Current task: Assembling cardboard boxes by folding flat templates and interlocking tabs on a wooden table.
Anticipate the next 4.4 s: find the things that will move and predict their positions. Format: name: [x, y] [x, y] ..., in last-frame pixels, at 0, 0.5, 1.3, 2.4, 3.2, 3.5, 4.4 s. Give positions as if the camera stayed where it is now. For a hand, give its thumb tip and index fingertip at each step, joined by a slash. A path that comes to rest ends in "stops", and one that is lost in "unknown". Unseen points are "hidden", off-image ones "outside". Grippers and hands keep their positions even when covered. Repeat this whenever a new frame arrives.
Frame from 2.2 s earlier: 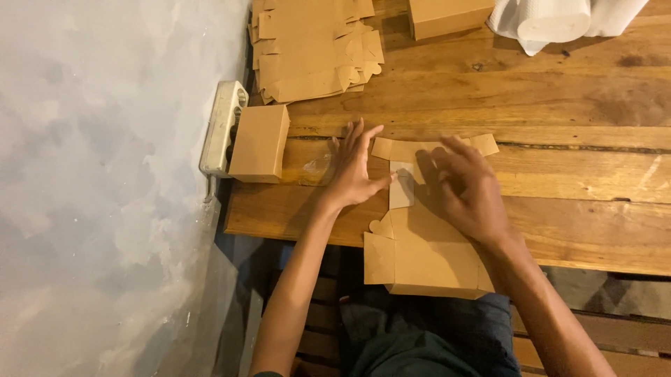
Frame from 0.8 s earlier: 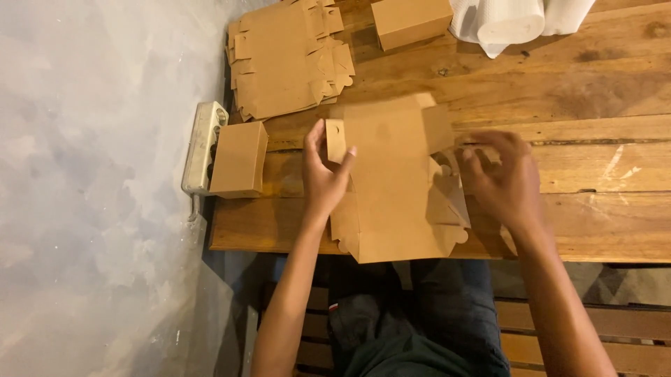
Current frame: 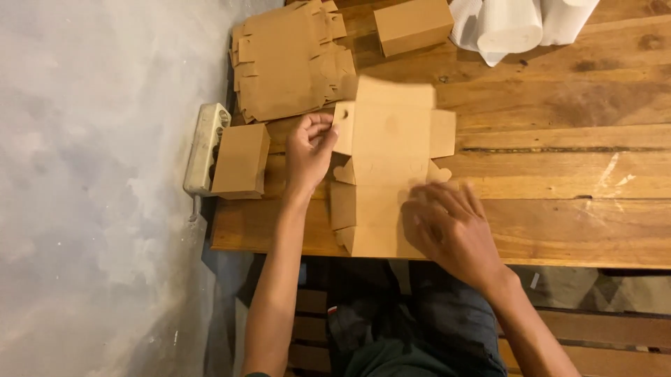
flat brown cardboard box template: [391, 170] [461, 226] [423, 216] [415, 210] stops
left hand: [336, 129]/[331, 119] [368, 261]/[379, 267] [432, 244]/[422, 200] [459, 249]/[437, 200] [458, 245]/[441, 205] stops
right hand: [409, 219]/[412, 209] [446, 178]/[437, 177] [495, 191]/[486, 178] [449, 198]/[464, 140] [454, 215]/[469, 158] [448, 200]/[475, 146] [456, 209]/[483, 160]

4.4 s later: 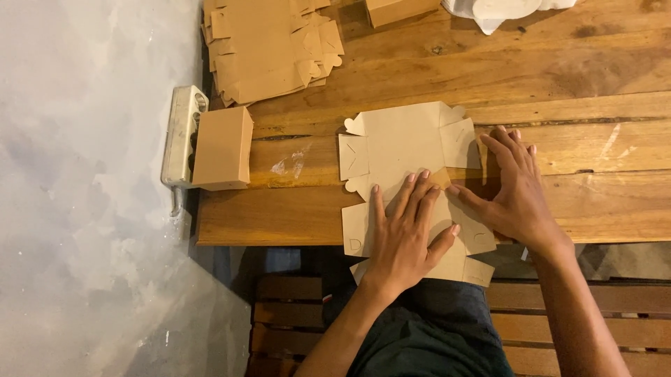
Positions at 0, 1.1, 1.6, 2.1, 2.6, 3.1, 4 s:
right hand: [454, 190]/[481, 137] [451, 190]/[474, 134] [443, 179]/[472, 125] [447, 182]/[472, 133] [449, 186]/[480, 135] [448, 173]/[476, 126] [448, 170]/[478, 121]

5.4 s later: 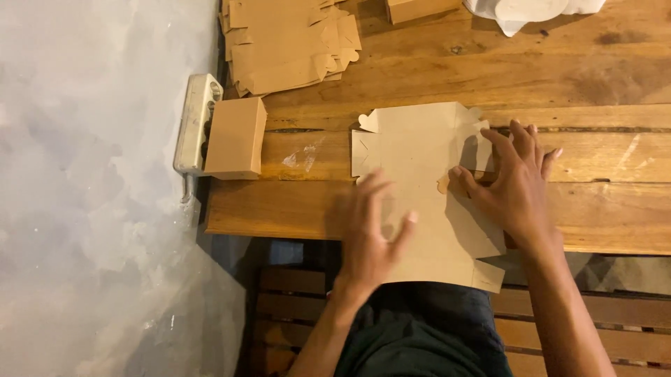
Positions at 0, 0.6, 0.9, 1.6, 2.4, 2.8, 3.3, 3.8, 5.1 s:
left hand: [413, 214]/[394, 184] [390, 211]/[387, 192] [397, 203]/[391, 196] [386, 179]/[385, 153] [383, 179]/[385, 151] [382, 180]/[385, 154] [381, 199]/[389, 158] [384, 174]/[387, 154] [382, 177]/[387, 154]
right hand: [456, 172]/[483, 132] [456, 204]/[427, 160] [412, 196]/[407, 166] [408, 197]/[398, 183] stops

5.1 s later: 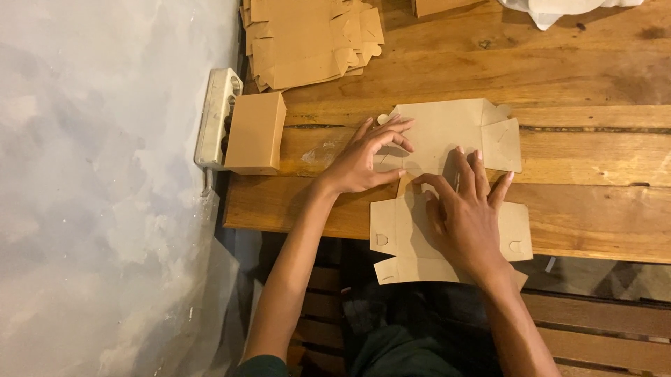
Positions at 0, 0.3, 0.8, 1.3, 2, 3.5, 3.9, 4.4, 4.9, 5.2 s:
flat brown cardboard box template: [446, 191] [446, 191] [446, 191] [445, 191] [446, 192] [442, 195] [444, 194] [447, 199] [444, 172] [438, 181]
left hand: [405, 176]/[411, 153] [405, 192]/[412, 154] [407, 177]/[411, 152] [405, 187]/[411, 156] [408, 177]/[410, 156] [401, 189]/[408, 160] [405, 181]/[411, 171] [393, 192]/[398, 185] [389, 182]/[372, 187] [412, 186]/[384, 149]
right hand: [430, 198]/[419, 184] [430, 200]/[420, 185] [430, 199]/[419, 184] [430, 199]/[418, 185] [431, 198]/[419, 184] outside [509, 182]/[477, 177] [503, 204]/[491, 188] [498, 181]/[520, 191] [482, 175]/[493, 171]

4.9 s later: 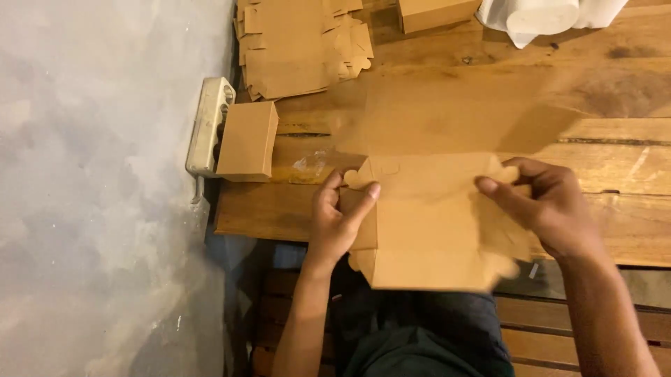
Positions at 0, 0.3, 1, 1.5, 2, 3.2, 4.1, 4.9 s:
flat brown cardboard box template: [430, 178] [425, 188] [421, 183] [419, 188] [420, 187] stops
left hand: [377, 188]/[362, 193] [400, 192]/[373, 157] [462, 238]/[458, 181] [465, 243]/[451, 183] stops
right hand: [480, 187]/[500, 197] [465, 182]/[476, 178] [468, 187]/[455, 177] [460, 188]/[473, 155] [465, 174]/[480, 146] [463, 172]/[483, 142] [461, 180]/[483, 141] [458, 193]/[474, 147]

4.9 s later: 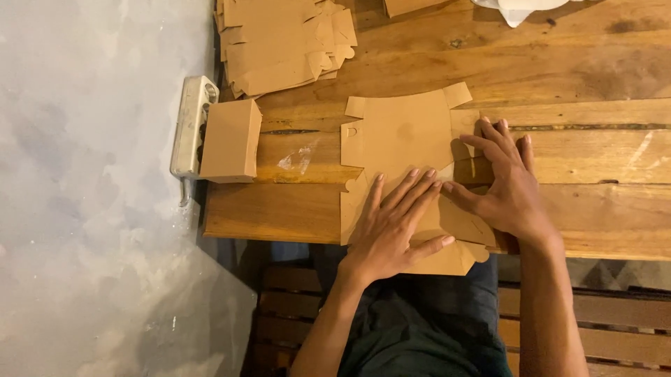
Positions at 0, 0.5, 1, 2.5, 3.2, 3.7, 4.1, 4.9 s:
left hand: [450, 241]/[439, 181] [448, 237]/[437, 180] [447, 241]/[437, 181] [369, 199]/[349, 186] [364, 179]/[362, 157] [371, 196]/[365, 151] [366, 174]/[363, 147] [370, 190]/[365, 152]
right hand: [442, 189]/[459, 140] [450, 166]/[458, 140] [447, 180]/[450, 145] [443, 183]/[447, 150] [403, 202]/[384, 187] [405, 199]/[386, 186] stops

